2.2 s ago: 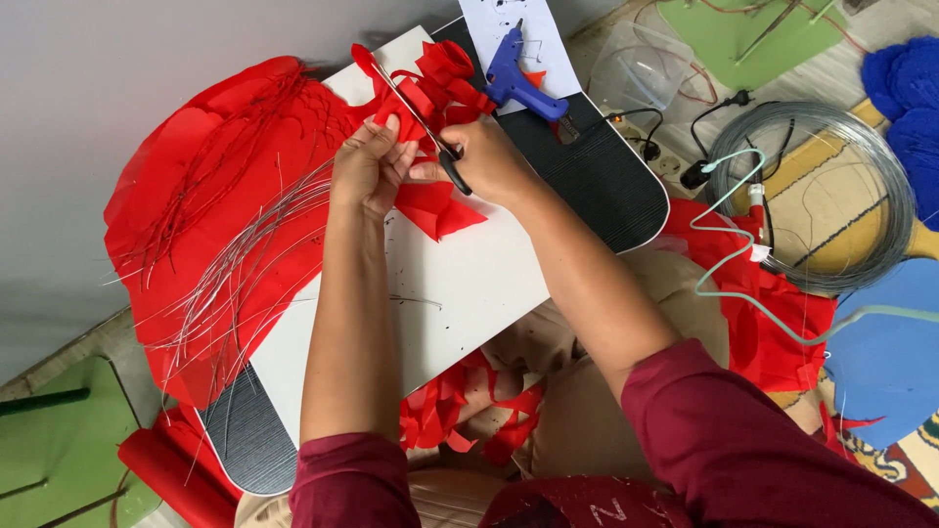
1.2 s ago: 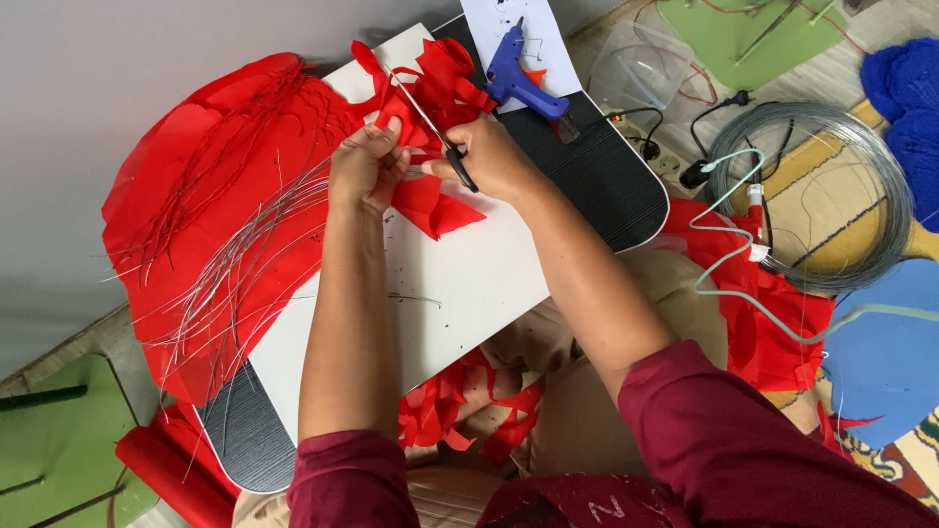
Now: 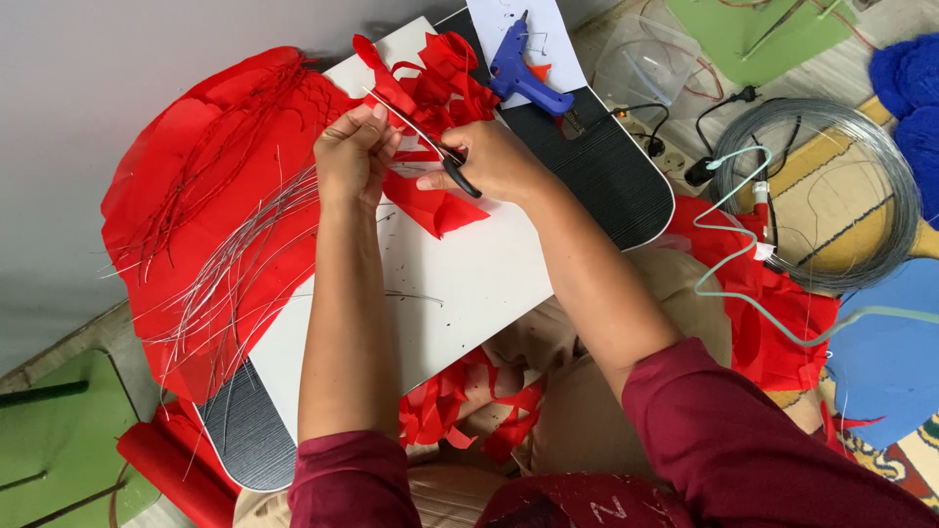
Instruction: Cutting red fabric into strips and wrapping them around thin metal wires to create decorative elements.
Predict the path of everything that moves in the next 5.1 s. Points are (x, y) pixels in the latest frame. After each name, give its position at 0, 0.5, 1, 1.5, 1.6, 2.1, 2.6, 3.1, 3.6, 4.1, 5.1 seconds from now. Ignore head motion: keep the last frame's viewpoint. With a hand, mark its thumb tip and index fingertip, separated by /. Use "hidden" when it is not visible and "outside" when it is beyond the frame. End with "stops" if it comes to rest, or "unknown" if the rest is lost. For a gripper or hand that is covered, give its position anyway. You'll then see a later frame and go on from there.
black-handled scissors: (439, 151) (440, 147) (442, 143) (444, 141) (446, 142) (524, 152) (551, 189) stops
large irregular red fabric sheet: (744, 276) (744, 276) (744, 276) (744, 276) (744, 276) (744, 276) (744, 276) (744, 276) (744, 276) (757, 307) (552, 325)
triangular red fabric scrap: (439, 208) (439, 208) (439, 208) (439, 208) (439, 208) (439, 208) (419, 199) (505, 417) hidden hidden hidden
small red fabric piece: (384, 117) (402, 121) (412, 123) (409, 124) (410, 125) (395, 404) hidden hidden hidden hidden hidden
left hand: (377, 105)/(380, 109) (397, 111)/(398, 115) (413, 116)/(412, 121) (411, 123)/(410, 128) (409, 120)/(406, 128) (387, 403)/(393, 387) (445, 426)/(410, 371) (398, 390)/(387, 389) (442, 365)/(409, 347) (483, 393)/(444, 357) (408, 312)/(401, 300)
right hand: (420, 184)/(453, 178) (421, 182)/(453, 177) (427, 176)/(452, 172) (429, 169)/(455, 172) (432, 166)/(452, 167) (522, 207)/(539, 153) (443, 209)/(445, 142) (531, 386)/(528, 390) (615, 377)/(613, 368) (718, 338)/(722, 335) (613, 321)/(610, 265)

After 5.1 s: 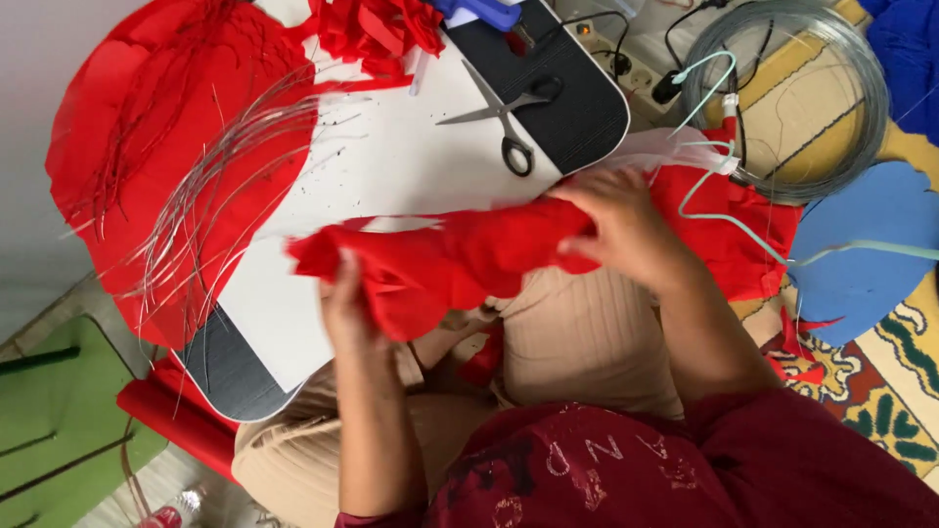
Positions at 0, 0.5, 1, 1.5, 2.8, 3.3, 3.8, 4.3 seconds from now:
black-handled scissors: (500, 110) (500, 110) (500, 110) (500, 110) (520, 126) (534, 212) (370, 217) (371, 206)
large irregular red fabric sheet: (455, 257) (448, 254) (315, 258) (300, 240) (328, 184) (267, 158) (263, 159) (256, 172)
left hand: (346, 253)/(341, 240) (338, 435)/(336, 334) (301, 278)/(287, 256) (250, 254)/(244, 257) (294, 152)/(267, 139) (215, 123)/(215, 120) (210, 123)/(211, 120) (262, 137)/(225, 113)
right hand: (560, 248)/(555, 186) (550, 112)/(574, 65) (360, 234)/(344, 110) (435, 141)/(433, 140) (538, 168)/(550, 128) (523, 247)/(517, 202) (365, 266)/(392, 233) (357, 237)/(379, 219)

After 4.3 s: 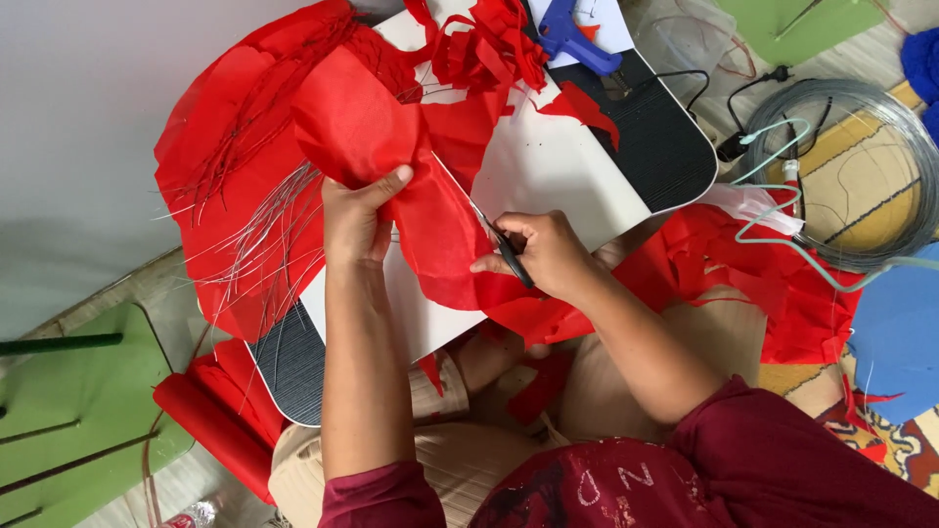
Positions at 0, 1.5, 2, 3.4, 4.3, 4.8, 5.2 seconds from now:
black-handled scissors: (496, 239) (482, 209) (481, 199) (624, 184) (547, 61) (615, 121) (662, 268)
large irregular red fabric sheet: (418, 198) (427, 196) (437, 200) (398, 262) (408, 144) (436, 188) (438, 206)
left hand: (408, 168)/(373, 145) (437, 190)/(403, 156) (443, 195)/(409, 157) (260, 203)/(208, 169) (208, 167)/(212, 180) (203, 200)/(130, 186) (553, 286)/(556, 273)
right hand: (475, 266)/(495, 252) (450, 242)/(472, 226) (446, 228)/(475, 218) (572, 257)/(582, 232) (534, 46)/(555, 44) (586, 171)/(604, 128) (626, 271)/(639, 242)

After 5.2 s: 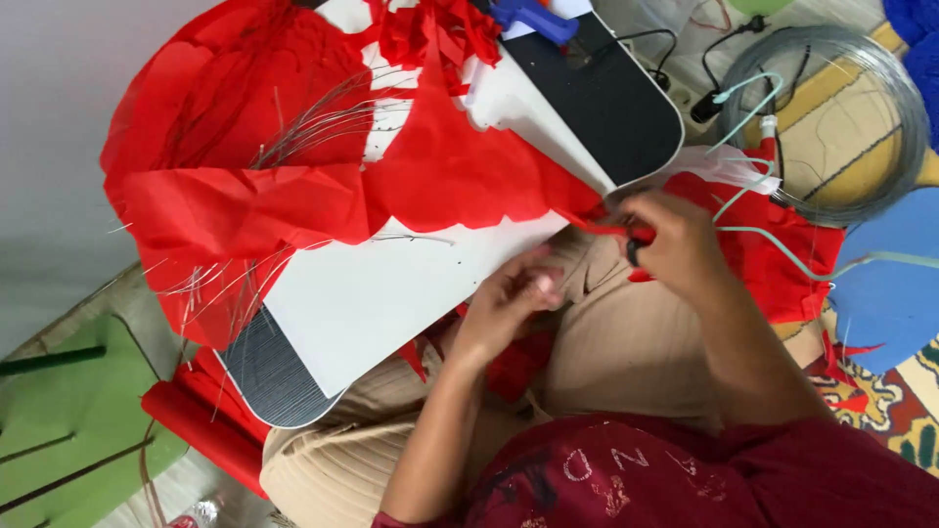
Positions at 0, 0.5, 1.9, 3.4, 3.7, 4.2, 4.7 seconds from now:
black-handled scissors: (632, 242) (633, 270) (756, 254) (674, 81) (671, 58) (509, 316) (492, 288)
large irregular red fabric sheet: (403, 183) (409, 208) (410, 278) (402, 158) (417, 198) (442, 209) (449, 200)
left hand: (522, 264)/(529, 250) (446, 232)/(451, 213) (327, 311)/(321, 276) (199, 179)/(208, 167) (385, 245)/(378, 258) (451, 265)/(439, 252) (458, 257)/(442, 273)
right hand: (605, 244)/(616, 212) (599, 265)/(605, 240) (706, 241)/(727, 199) (647, 131)/(609, 90) (622, 70)/(653, 43) (510, 372)/(498, 340) (469, 327)/(479, 301)

